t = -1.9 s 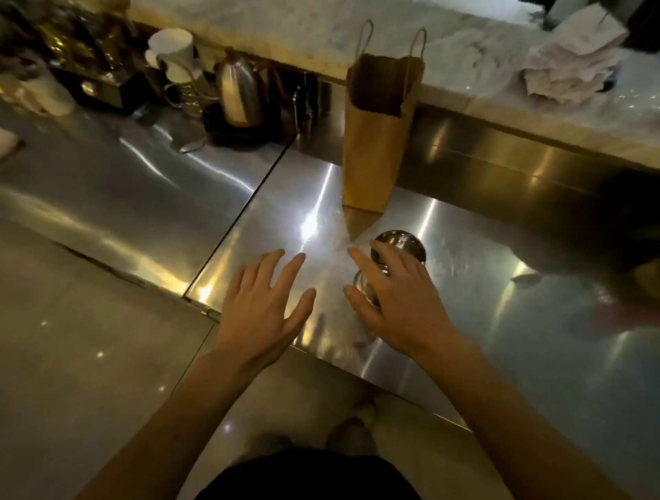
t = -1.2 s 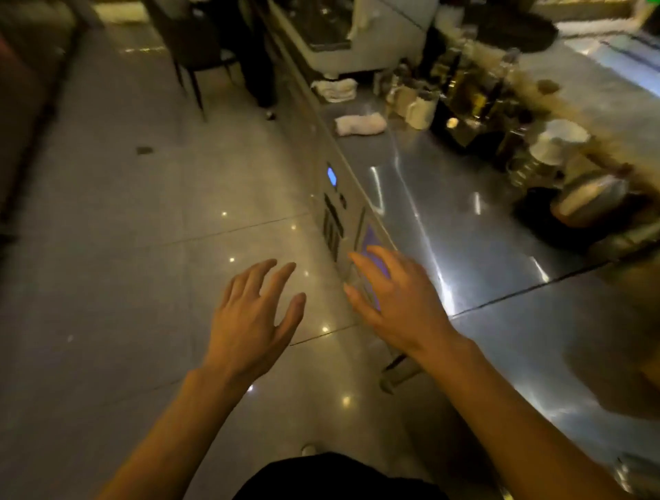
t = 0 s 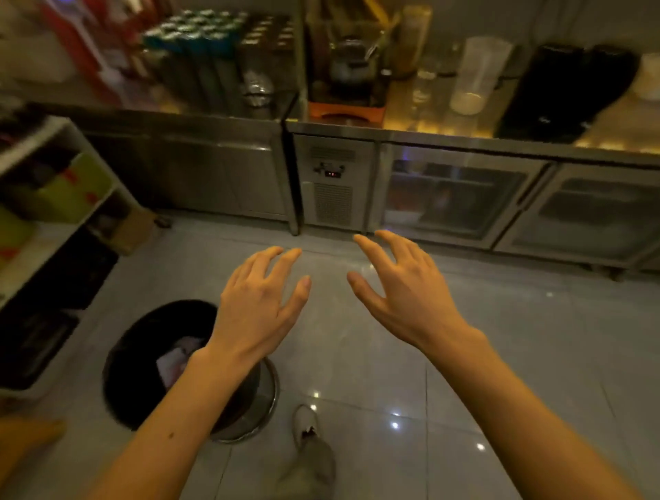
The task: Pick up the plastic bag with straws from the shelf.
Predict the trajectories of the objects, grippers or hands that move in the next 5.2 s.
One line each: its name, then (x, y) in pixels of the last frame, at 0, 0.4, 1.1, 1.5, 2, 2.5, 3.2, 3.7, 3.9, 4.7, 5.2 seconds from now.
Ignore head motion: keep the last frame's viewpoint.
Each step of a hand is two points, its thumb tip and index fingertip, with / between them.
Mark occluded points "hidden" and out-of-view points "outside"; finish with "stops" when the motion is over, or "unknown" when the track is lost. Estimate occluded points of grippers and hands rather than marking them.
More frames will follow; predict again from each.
left hand: (296, 269)/(286, 244) (204, 155)/(199, 144) (209, 25)/(200, 17) outside outside outside outside outside outside outside outside
right hand: (344, 267)/(353, 230) (244, 144)/(249, 115) (236, 15)/outside outside outside outside outside outside outside outside outside

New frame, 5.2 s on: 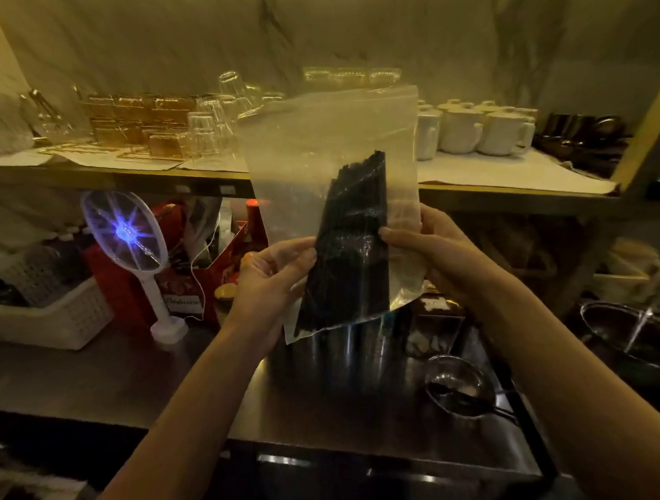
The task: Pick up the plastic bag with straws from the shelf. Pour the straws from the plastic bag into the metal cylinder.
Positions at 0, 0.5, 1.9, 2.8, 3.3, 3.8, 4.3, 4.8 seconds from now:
clear plastic bag of black straws: (340, 216) (546, 263) hidden hidden hidden hidden hidden hidden
left hand: (315, 259)/(323, 248) (462, 357)/(464, 332) unknown
right hand: (387, 241)/(379, 211) (567, 333)/(569, 277) unknown

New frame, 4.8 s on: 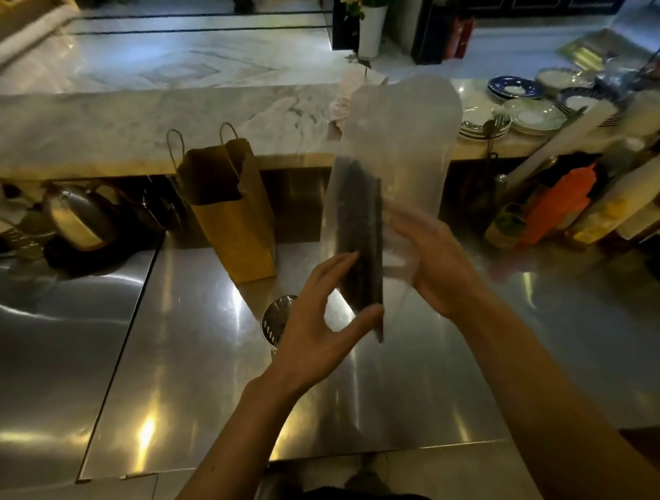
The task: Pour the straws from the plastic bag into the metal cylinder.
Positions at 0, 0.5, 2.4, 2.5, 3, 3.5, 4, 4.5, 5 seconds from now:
clear plastic bag of black straws: (379, 206) (357, 239) (257, 229) (254, 227) (275, 227) (299, 220) (332, 253) (367, 268) (381, 296)
left hand: (372, 297)/(350, 249) (310, 278)/(310, 255) (271, 237)/(293, 238) (259, 234)/(285, 235) (257, 239)/(279, 234) (304, 248)/(269, 231) (347, 286)/(329, 270) (373, 315)/(360, 268) (388, 335)/(387, 293)
right hand: (388, 214)/(369, 203) (382, 218)/(357, 209) (308, 204)/(310, 201) (307, 207)/(307, 201) (360, 212)/(357, 203) (357, 210)/(387, 159) (358, 236)/(369, 213) (374, 235)/(381, 242) (384, 252)/(405, 250)

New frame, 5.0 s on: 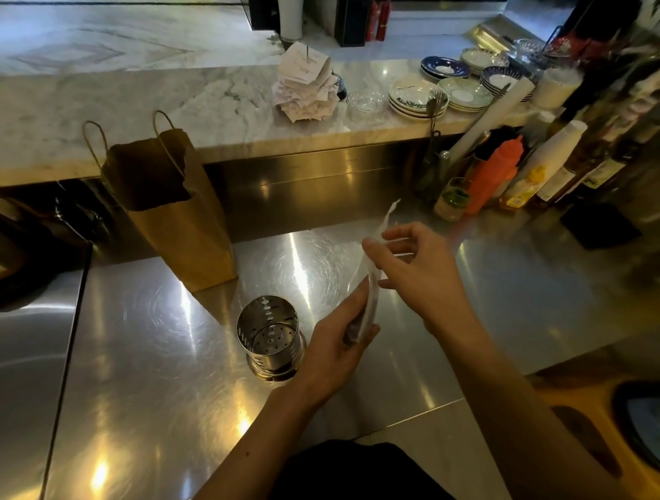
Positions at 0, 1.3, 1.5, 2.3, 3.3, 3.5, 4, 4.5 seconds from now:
clear plastic bag of black straws: (366, 283) (350, 312) (348, 317) (344, 308) (348, 304) (349, 300) (350, 310) (339, 263)
left hand: (377, 321)/(371, 279) (343, 288)/(343, 277) (340, 292)/(341, 279) (328, 290)/(335, 273) (293, 292)/(295, 271) (299, 289)/(306, 271) (339, 317)/(312, 269) (326, 297)/(330, 296)
right hand: (366, 239)/(383, 234) (348, 302)/(349, 293) (346, 306)/(346, 298) (367, 294)/(357, 290) (416, 276)/(415, 262) (412, 276)/(410, 263) (379, 282)/(378, 269) (371, 239)/(373, 227)

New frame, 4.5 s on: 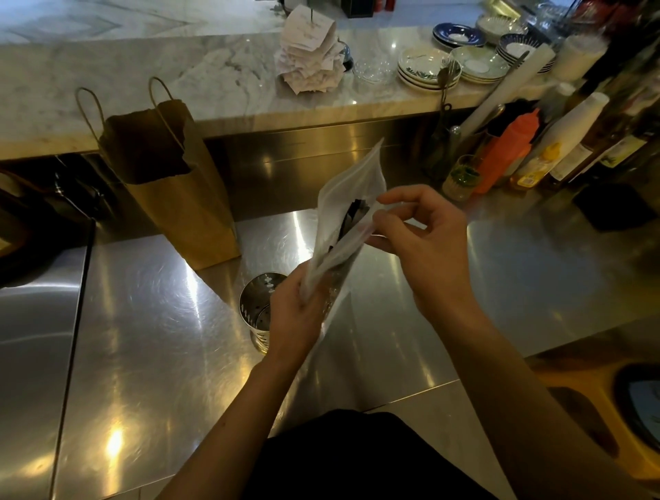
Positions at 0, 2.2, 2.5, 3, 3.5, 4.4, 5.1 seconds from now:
clear plastic bag of black straws: (342, 237) (306, 225) (322, 230) (392, 235) (408, 265) (414, 242) (382, 230)
left hand: (329, 274)/(333, 273) (303, 229)/(322, 229) (313, 243)/(317, 226) (377, 260)/(364, 240) (344, 309)/(342, 293) (356, 300)/(355, 284) (341, 298)/(346, 282)
right hand: (377, 212)/(379, 199) (363, 201)/(353, 191) (407, 212)/(412, 184) (429, 321)/(420, 284) (459, 333)/(445, 303) (476, 291)/(465, 260) (459, 273)/(446, 243)

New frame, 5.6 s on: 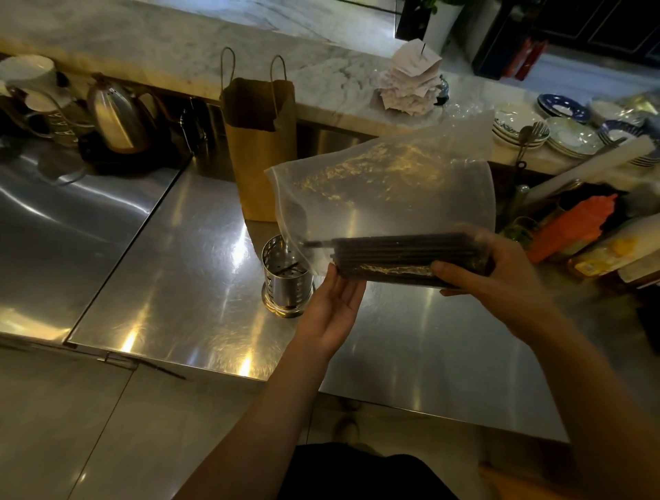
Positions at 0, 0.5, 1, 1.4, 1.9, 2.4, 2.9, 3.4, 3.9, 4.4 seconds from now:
clear plastic bag of black straws: (390, 214) (370, 201) (359, 197) (360, 198) (356, 198) (346, 189) (338, 188) (328, 185) (333, 175) (334, 169)
left hand: (339, 266)/(353, 258) (331, 265)/(346, 256) (329, 265)/(343, 257) (332, 265)/(346, 257) (330, 266)/(345, 259) (323, 260)/(339, 253) (324, 261)/(339, 253) (318, 258)/(335, 250) (317, 254)/(338, 248) (319, 251)/(339, 244)
right hand: (439, 268)/(436, 241) (426, 248)/(423, 226) (417, 237)/(415, 216) (413, 238)/(413, 218) (409, 237)/(408, 215) (396, 227)/(400, 200) (389, 224)/(393, 199) (378, 217)/(380, 189) (382, 204)/(384, 181) (386, 200)/(388, 179)

